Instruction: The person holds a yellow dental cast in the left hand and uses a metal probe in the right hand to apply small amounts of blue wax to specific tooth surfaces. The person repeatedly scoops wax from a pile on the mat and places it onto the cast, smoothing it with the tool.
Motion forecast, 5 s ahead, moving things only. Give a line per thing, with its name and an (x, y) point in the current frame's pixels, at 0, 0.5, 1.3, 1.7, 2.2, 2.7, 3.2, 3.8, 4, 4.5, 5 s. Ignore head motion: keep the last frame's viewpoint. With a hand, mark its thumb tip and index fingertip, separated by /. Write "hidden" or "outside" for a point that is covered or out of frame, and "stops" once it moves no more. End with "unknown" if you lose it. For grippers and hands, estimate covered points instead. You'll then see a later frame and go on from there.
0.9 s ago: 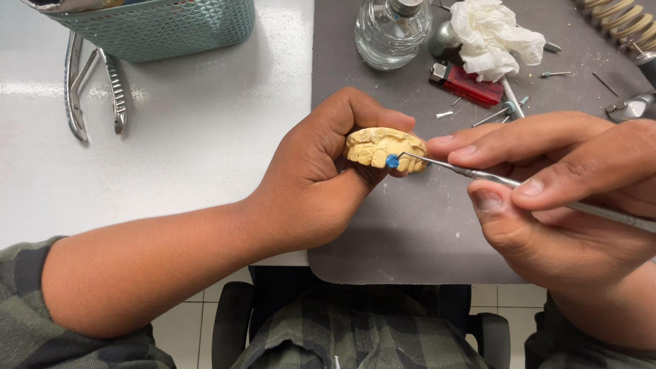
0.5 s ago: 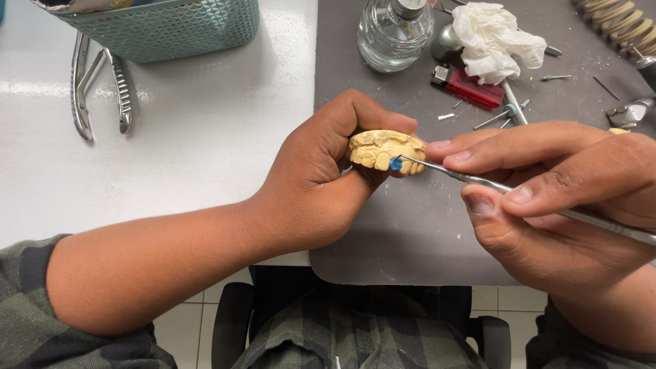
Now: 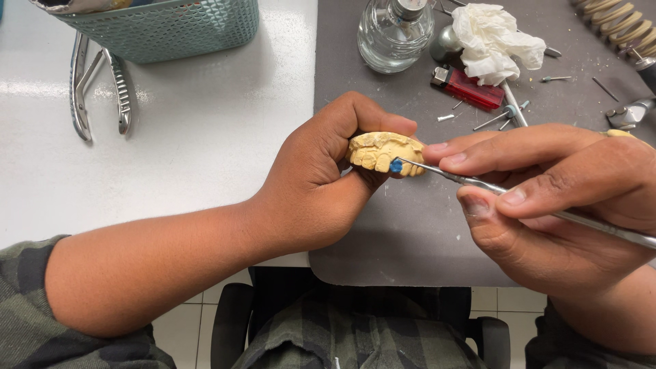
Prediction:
yellow dental cast: (386, 153) (384, 124) (341, 128) (345, 128) (347, 150) (363, 159) (364, 167) (351, 153) (347, 152) (343, 154) (339, 150)
metal dental probe: (531, 201) (612, 137) (552, 171) (538, 145) (530, 161) (526, 163) (534, 161) (542, 158) (537, 158) (529, 159) (502, 177)
left hand: (385, 165)/(403, 138) (386, 141)/(405, 111) (343, 136)/(350, 125) (344, 137)/(354, 127) (346, 161)/(360, 137) (359, 166)/(376, 146) (361, 170)/(373, 158) (351, 156)/(359, 143) (346, 157)/(355, 143) (341, 157)/(351, 146) (334, 154)/(347, 141)
right hand: (469, 192)/(501, 180) (538, 126)/(580, 101) (521, 143)/(524, 145) (511, 128)/(519, 121) (503, 150)/(504, 139) (506, 152)/(502, 137) (540, 148)/(518, 150) (528, 149)/(524, 137) (524, 149)/(520, 137) (516, 150)/(512, 142) (485, 170)/(481, 162)

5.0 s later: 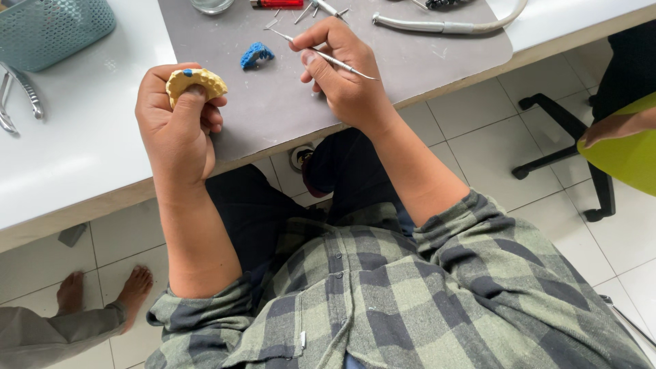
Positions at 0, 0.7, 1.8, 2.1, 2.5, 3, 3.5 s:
yellow dental cast: (196, 83) (202, 97) (192, 108) stops
metal dental probe: (323, 54) (320, 66) (324, 77) (312, 90) (320, 82) stops
left hand: (195, 89)/(196, 72) (200, 103)/(200, 83) (191, 112)/(189, 95) stops
right hand: (308, 54)/(301, 49) (307, 67)/(300, 58) (305, 77)/(299, 69) (293, 93)/(285, 84) (299, 83)/(293, 78) stops

